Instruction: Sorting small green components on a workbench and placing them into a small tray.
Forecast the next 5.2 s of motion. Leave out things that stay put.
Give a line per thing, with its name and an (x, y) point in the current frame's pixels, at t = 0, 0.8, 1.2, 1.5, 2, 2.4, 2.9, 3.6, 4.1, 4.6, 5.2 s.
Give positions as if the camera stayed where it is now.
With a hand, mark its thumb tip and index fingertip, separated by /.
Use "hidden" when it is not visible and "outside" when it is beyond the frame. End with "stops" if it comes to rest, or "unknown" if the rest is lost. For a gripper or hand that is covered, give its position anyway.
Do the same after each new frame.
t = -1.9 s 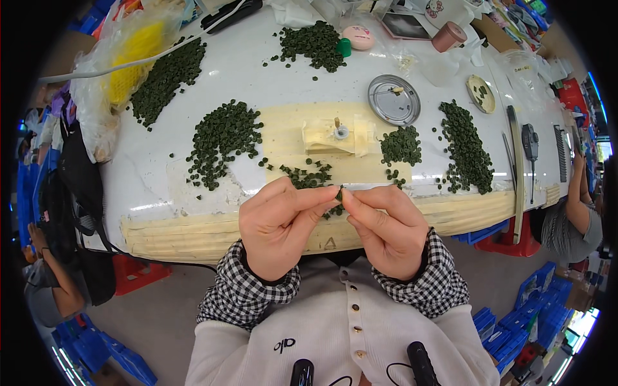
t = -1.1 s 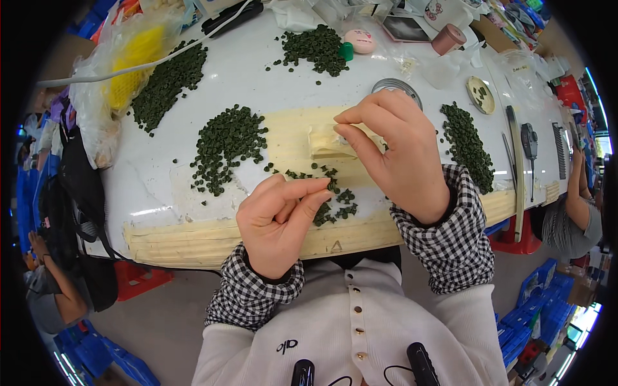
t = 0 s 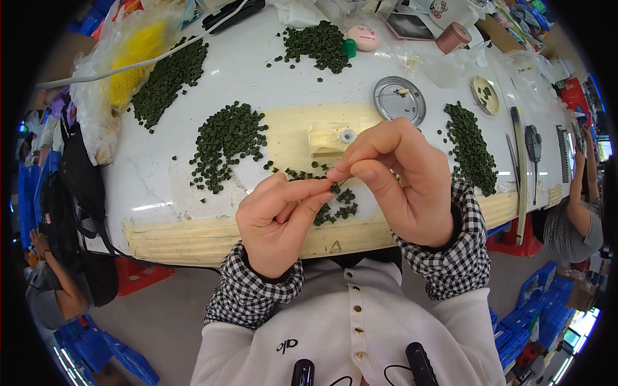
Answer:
needle tool with wooden handle: (348, 179) (351, 125) stops
small green component: hidden hidden hidden hidden hidden hidden (379, 200) (376, 201) (374, 204) (368, 207) (355, 207)
handful of green components: hidden hidden hidden hidden (258, 206) (301, 213) (311, 222) hidden hidden (302, 207) (305, 217)
left hand: (324, 196)/(322, 182) (320, 194)/(320, 178) (323, 196)/(325, 178) (316, 199)/(316, 185) (263, 178)/(272, 163) (289, 179)/(314, 168) (307, 185)/(334, 174) (320, 199)/(332, 189) (311, 203)/(328, 189) (322, 204)/(332, 185) (340, 224)/(339, 204)
right hand: (360, 165)/(360, 157) (365, 191)/(359, 167) (353, 215)/(344, 188) (388, 197)/(388, 180) (395, 202)/(399, 198) (385, 209)/(383, 194) (384, 207)/(370, 189) (378, 212)/(368, 193) (375, 216)/(370, 196) (369, 218)/(363, 199) (359, 217)/(356, 197)

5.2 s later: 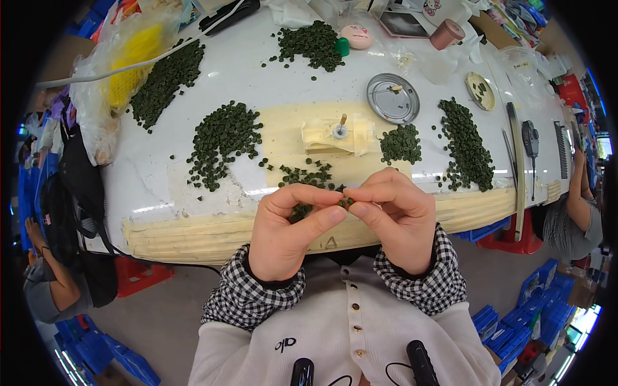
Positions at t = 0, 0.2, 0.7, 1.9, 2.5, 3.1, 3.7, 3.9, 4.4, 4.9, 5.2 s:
needle tool with wooden handle: (343, 122) (343, 122) (343, 122) (343, 122) (343, 122) (354, 157) (344, 162) (341, 165) (339, 122) (334, 123) (334, 123)
small green component: (348, 202) (347, 202) (337, 195) (331, 188) (326, 183) (322, 178) stops
handful of green components: (298, 212) (298, 213) (289, 209) (270, 213) (267, 209) stops
left hand: (333, 219)/(332, 199) (337, 215)/(334, 199) (333, 206)/(329, 191) (324, 200)/(322, 181) unknown

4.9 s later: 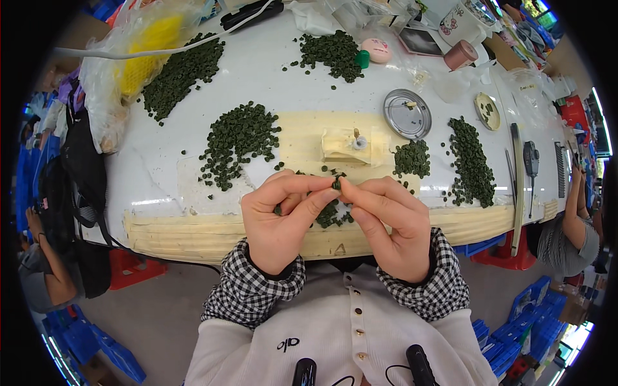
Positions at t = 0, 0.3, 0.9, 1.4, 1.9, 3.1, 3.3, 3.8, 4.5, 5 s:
handful of green components: (278, 208) (281, 211) (282, 212) (282, 213) (283, 216) (282, 213) (276, 215) (249, 204) (271, 209) (281, 213)
left hand: (330, 197)/(328, 180) (333, 199)/(332, 183) (333, 200)/(333, 184) (333, 202)/(333, 185) (331, 201)/(334, 184) (332, 201)/(332, 183) (327, 201)/(326, 185) (282, 184)/(289, 174) (265, 180)/(275, 158) (277, 189)/(289, 161)
right hand: (353, 213)/(344, 184) (358, 213)/(347, 185) (363, 212)/(348, 187) (361, 212)/(349, 186) (358, 212)/(347, 187) (362, 213)/(350, 188) (383, 200)/(377, 174) (407, 194)/(412, 189) (418, 201)/(418, 187) (401, 213)/(395, 194)

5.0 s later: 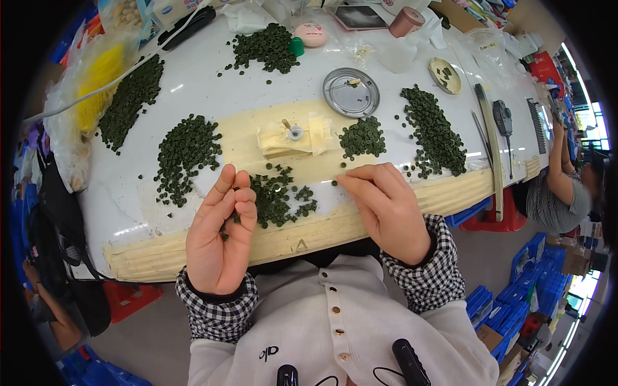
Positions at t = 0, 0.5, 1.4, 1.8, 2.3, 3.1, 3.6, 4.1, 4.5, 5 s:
small green component: hidden hidden hidden hidden hidden hidden (329, 203) (324, 204) (320, 201) (311, 201)
handful of green components: (232, 220) (229, 225) (231, 225) (230, 226) (231, 226) hidden hidden hidden hidden (253, 224)
small batch of green components: hidden (427, 166) (409, 169) (397, 175) (373, 182) hidden hidden hidden hidden hidden
left hand: (223, 198)/(231, 166) (217, 187)/(232, 171) (220, 185)/(234, 176) (219, 188)/(232, 179) (220, 187)/(233, 180) (226, 197)/(239, 173) (248, 203)/(256, 186) (279, 210)/(291, 191) (277, 211)/(287, 189) (284, 211)/(287, 190)
right hand: (361, 197)/(350, 179) (424, 179)/(431, 154) (413, 178)/(409, 161) (406, 185)/(406, 164) (386, 193)/(381, 174) (343, 184)/(345, 180) (332, 210)/(320, 196) (334, 204)/(315, 193) (326, 206)/(312, 193) (316, 207)/(304, 192)

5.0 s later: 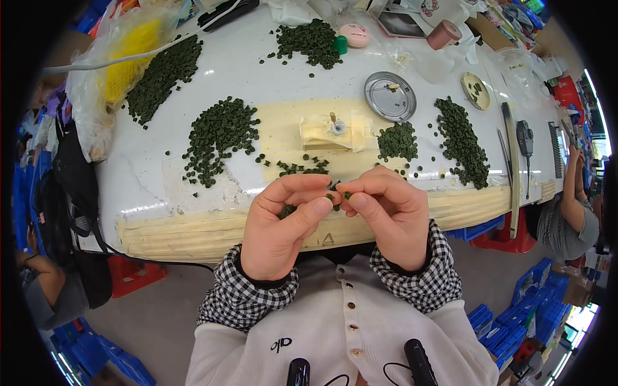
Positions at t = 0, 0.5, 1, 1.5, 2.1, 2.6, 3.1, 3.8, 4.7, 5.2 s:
needle tool with wooden handle: (333, 119) (333, 119) (333, 119) (333, 119) (333, 119) (333, 119) (333, 119) hidden (330, 162) (350, 117)
small green component: (348, 195) (343, 198) (343, 201) (335, 196) (328, 187) (327, 187) (321, 180) (314, 171) (321, 174) (320, 172)
handful of green components: (286, 211) (289, 215) (288, 220) (283, 213) (273, 210) (274, 206) (270, 202) stops
left hand: (319, 203)/(324, 182) (333, 210)/(329, 195) (333, 212)/(332, 200) (329, 204)/(325, 189) (317, 199)/(318, 182) (319, 198)/(319, 182) unknown
right hand: (351, 201)/(341, 186) (348, 201)/(344, 185) (348, 205)/(344, 186) (341, 216)/(337, 183) (343, 212)/(334, 184) (342, 210)/(330, 184) unknown

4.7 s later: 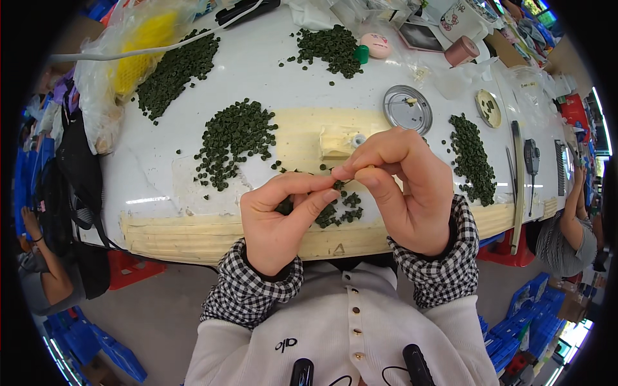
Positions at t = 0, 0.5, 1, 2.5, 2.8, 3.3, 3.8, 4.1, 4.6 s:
needle tool with wooden handle: (353, 179) (375, 134) (361, 131) stops
handful of green components: (285, 207) (283, 206) (282, 206) (262, 208) (244, 206) (274, 204) (293, 233) (298, 222) (297, 211)
left hand: (329, 196)/(327, 181) (329, 196)/(327, 180) (327, 193)/(325, 179) (304, 197)/(303, 181) (246, 174)/(256, 153) (263, 177)/(293, 176) (305, 195)/(329, 176) (309, 190)/(329, 171) (316, 201)/(333, 184)
right hand: (355, 172)/(363, 164) (379, 133)/(388, 128) (380, 167)/(377, 148) (403, 196)/(407, 190) (394, 198)/(400, 194) (388, 192)/(394, 188) (396, 200)/(390, 192) (404, 192)/(384, 190) (391, 206)/(381, 190)

